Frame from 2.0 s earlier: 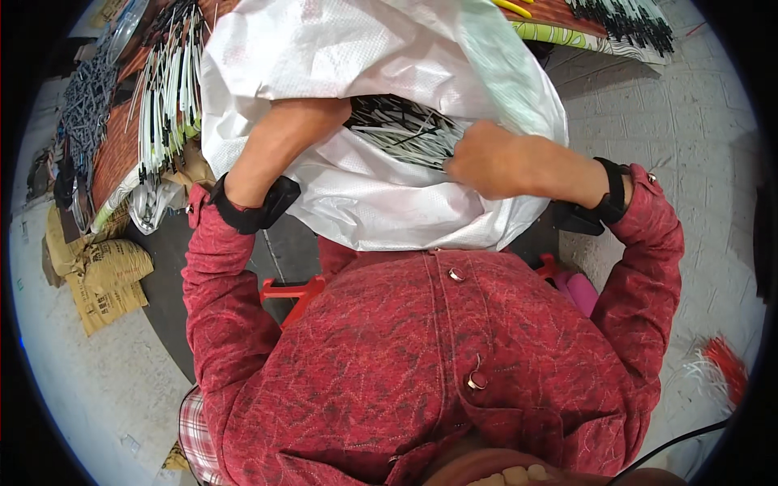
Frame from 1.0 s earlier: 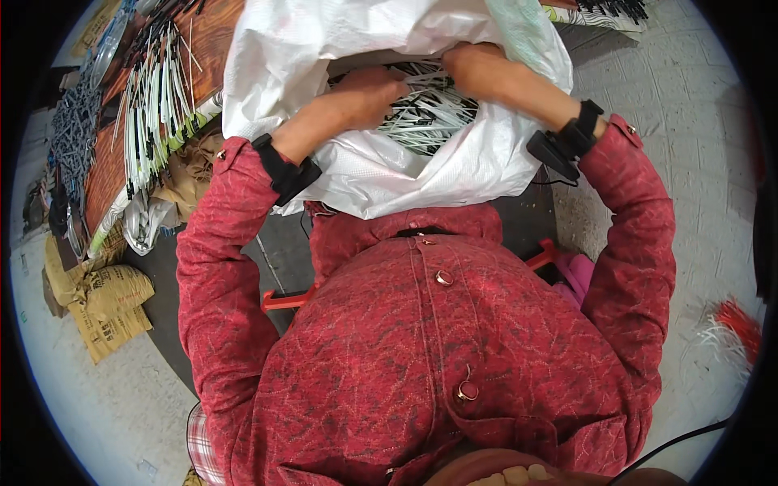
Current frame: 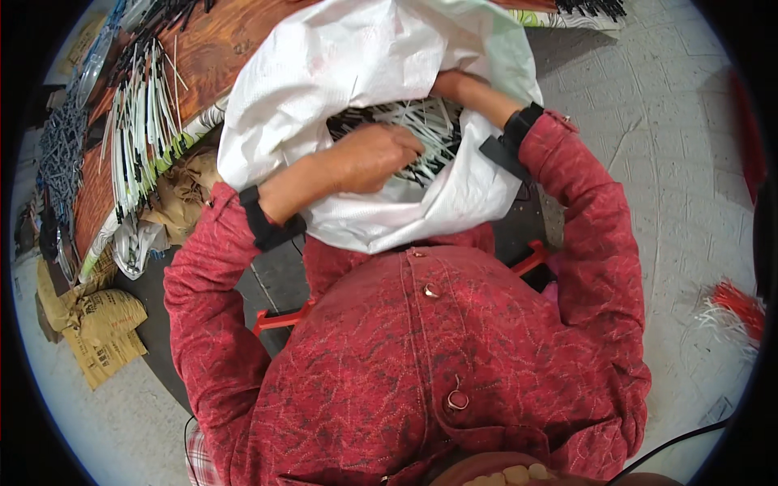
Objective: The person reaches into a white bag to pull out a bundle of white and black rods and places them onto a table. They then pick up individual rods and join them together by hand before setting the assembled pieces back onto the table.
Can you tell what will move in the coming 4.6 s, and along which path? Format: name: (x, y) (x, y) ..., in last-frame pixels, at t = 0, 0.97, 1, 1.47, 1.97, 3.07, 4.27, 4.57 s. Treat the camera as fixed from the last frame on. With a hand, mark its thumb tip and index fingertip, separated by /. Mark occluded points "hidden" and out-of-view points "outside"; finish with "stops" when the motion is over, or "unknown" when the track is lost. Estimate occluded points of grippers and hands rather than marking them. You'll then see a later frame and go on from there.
white woven sack: (379, 115) (375, 105) (376, 106) (378, 112) (376, 112) (364, 113) (366, 105) (362, 106)
left hand: (398, 171)/(414, 164) (360, 78)/(359, 67) (362, 77)/(360, 68) (375, 92)/(370, 82) (325, 81)/(333, 73) (270, 71)/(263, 49) (297, 80)/(298, 49) (314, 77)/(308, 45)
right hand: (407, 87)/(396, 77) (401, 149)/(386, 127) (399, 150)/(386, 130) (412, 111)/(415, 101) (415, 104)/(407, 91) (429, 119)/(418, 111) (443, 108)/(436, 102) (412, 104)/(414, 98)

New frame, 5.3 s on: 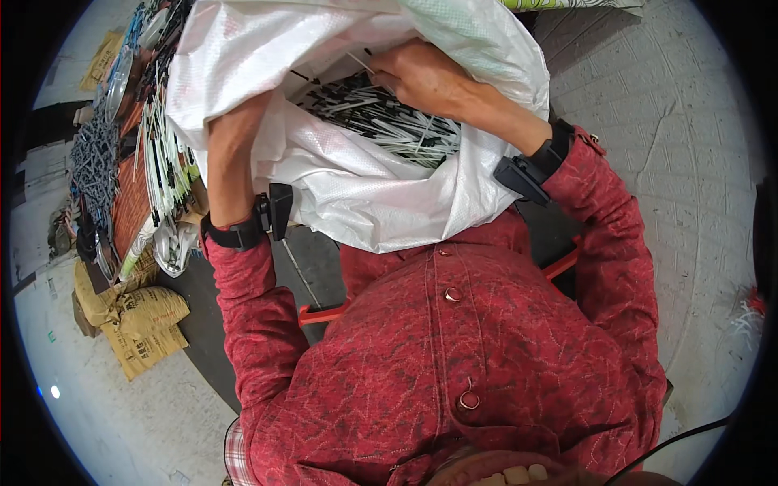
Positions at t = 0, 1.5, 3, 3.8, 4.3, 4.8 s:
white woven sack: (359, 112) (351, 116) (360, 154) (358, 125) (382, 99) (385, 113)
left hand: (275, 65)/(268, 41) (259, 14)/(277, 8) (374, 232)/(371, 226) (321, 84)/(307, 60) (311, 101)/(279, 51) (347, 81)/(327, 24)
right hand: (378, 81)/(381, 74) (339, 63)/(337, 57) (385, 122)/(379, 104) (377, 153)/(365, 119) (396, 90)/(382, 77) (394, 106)/(376, 74)

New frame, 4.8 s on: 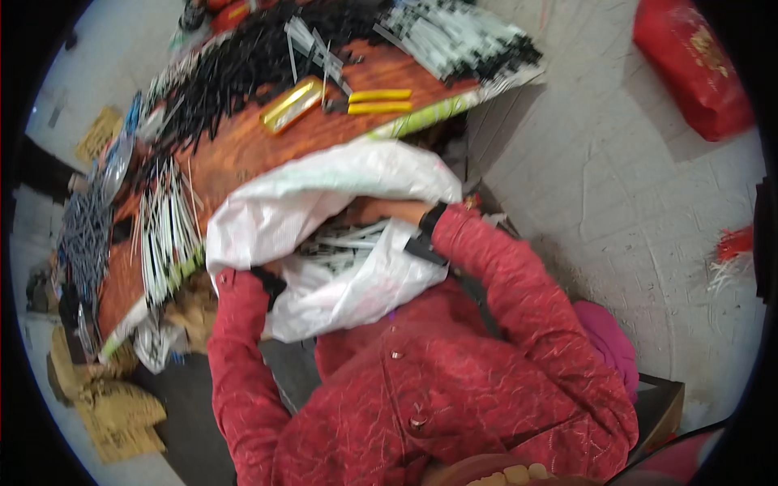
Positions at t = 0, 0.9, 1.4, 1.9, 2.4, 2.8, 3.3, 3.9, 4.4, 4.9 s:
white woven sack: (331, 237) (331, 229) (341, 223) (339, 229) (336, 244) (336, 246) (330, 251) (324, 236) (328, 238) (332, 246)
left hand: (303, 213)/(288, 169) (302, 224)/(292, 197) (331, 219)/(321, 182) (312, 260)/(314, 220) (326, 294)/(326, 286) (331, 291)/(327, 290) (326, 301)/(320, 296) (318, 287)/(308, 283) (297, 269)/(288, 238) (248, 226)/(238, 206)
right hand: (344, 229)/(329, 202) (360, 196)/(358, 182) (400, 196)/(391, 189) (350, 244)/(342, 223) (357, 228)/(348, 207) (355, 270)/(352, 235) (356, 247)/(342, 221) (340, 245)/(333, 216) (351, 252)/(339, 221) (350, 258)/(335, 229)

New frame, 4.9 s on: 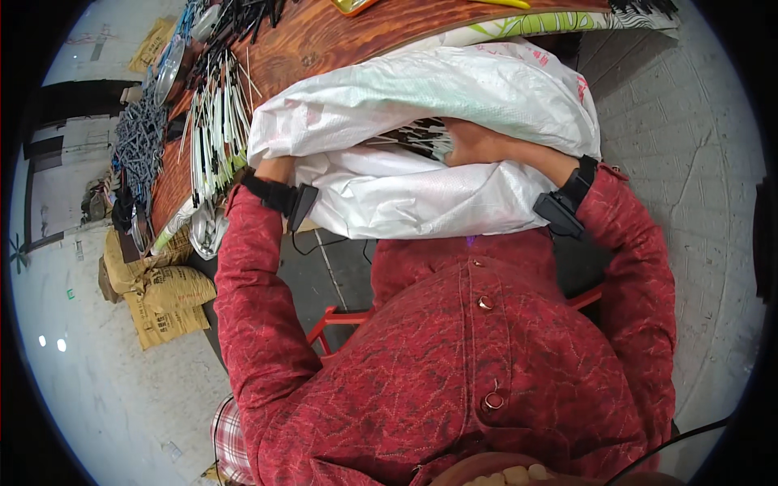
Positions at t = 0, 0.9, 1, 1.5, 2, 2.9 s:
left hand: (324, 109)/(313, 87) (379, 133)/(360, 103) (376, 132)/(358, 106) (393, 126)/(367, 92) (378, 101)/(366, 73) (316, 132)/(333, 107)
right hand: (448, 158)/(434, 121) (440, 171)/(435, 143) (433, 173)/(426, 136) (422, 174)/(425, 126) (407, 167)/(397, 112) (402, 187)/(382, 129)

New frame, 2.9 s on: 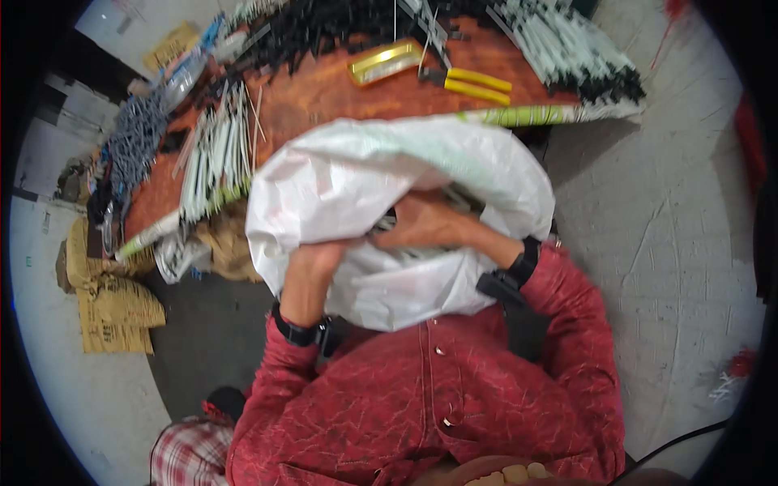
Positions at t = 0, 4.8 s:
white woven sack: (399, 216) (405, 234)
left hand: (314, 182)/(330, 163) (420, 181)/(512, 183)

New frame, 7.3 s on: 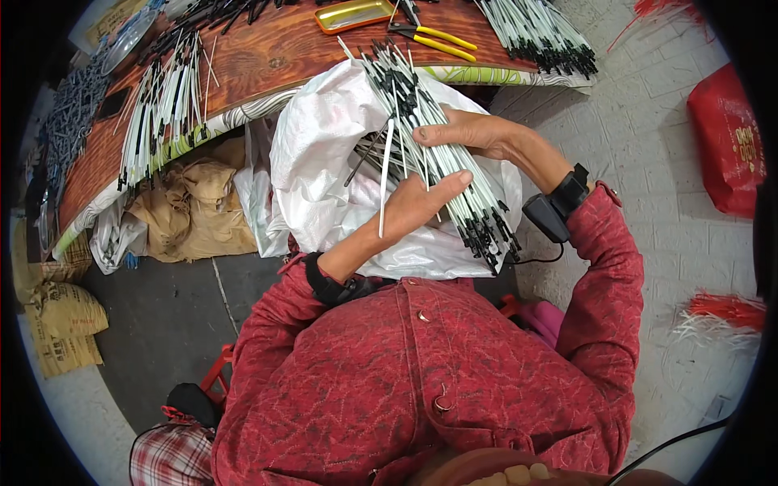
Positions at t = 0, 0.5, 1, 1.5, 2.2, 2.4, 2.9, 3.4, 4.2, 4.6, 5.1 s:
white woven sack: (371, 173) (371, 173) (371, 173) (383, 174) (390, 186) stops
bundle of white and black rods: (435, 156) (428, 158) (445, 154) (427, 175) (447, 150) (447, 154) (513, 153) (443, 175) (550, 190) (505, 165) (432, 191)
left hand: (465, 176)/(465, 185) (389, 204)/(397, 195) (341, 146)/(362, 151) (280, 115)/(296, 102) (266, 191)/(323, 186) (308, 170)/(385, 172) (382, 172)/(430, 173) (421, 181)/(419, 186) (534, 226)/(456, 212) (476, 121)/(450, 159) (384, 280)/(397, 244)
right hand: (418, 139)/(407, 130) (407, 156)/(398, 142) (436, 156)/(417, 128) (421, 210)/(402, 151) (448, 164)/(420, 115) (451, 167)/(422, 121) (519, 161)/(496, 122) (446, 169)/(427, 142) (550, 196)/(487, 97) (477, 120)/(450, 124) (418, 149)/(407, 150)

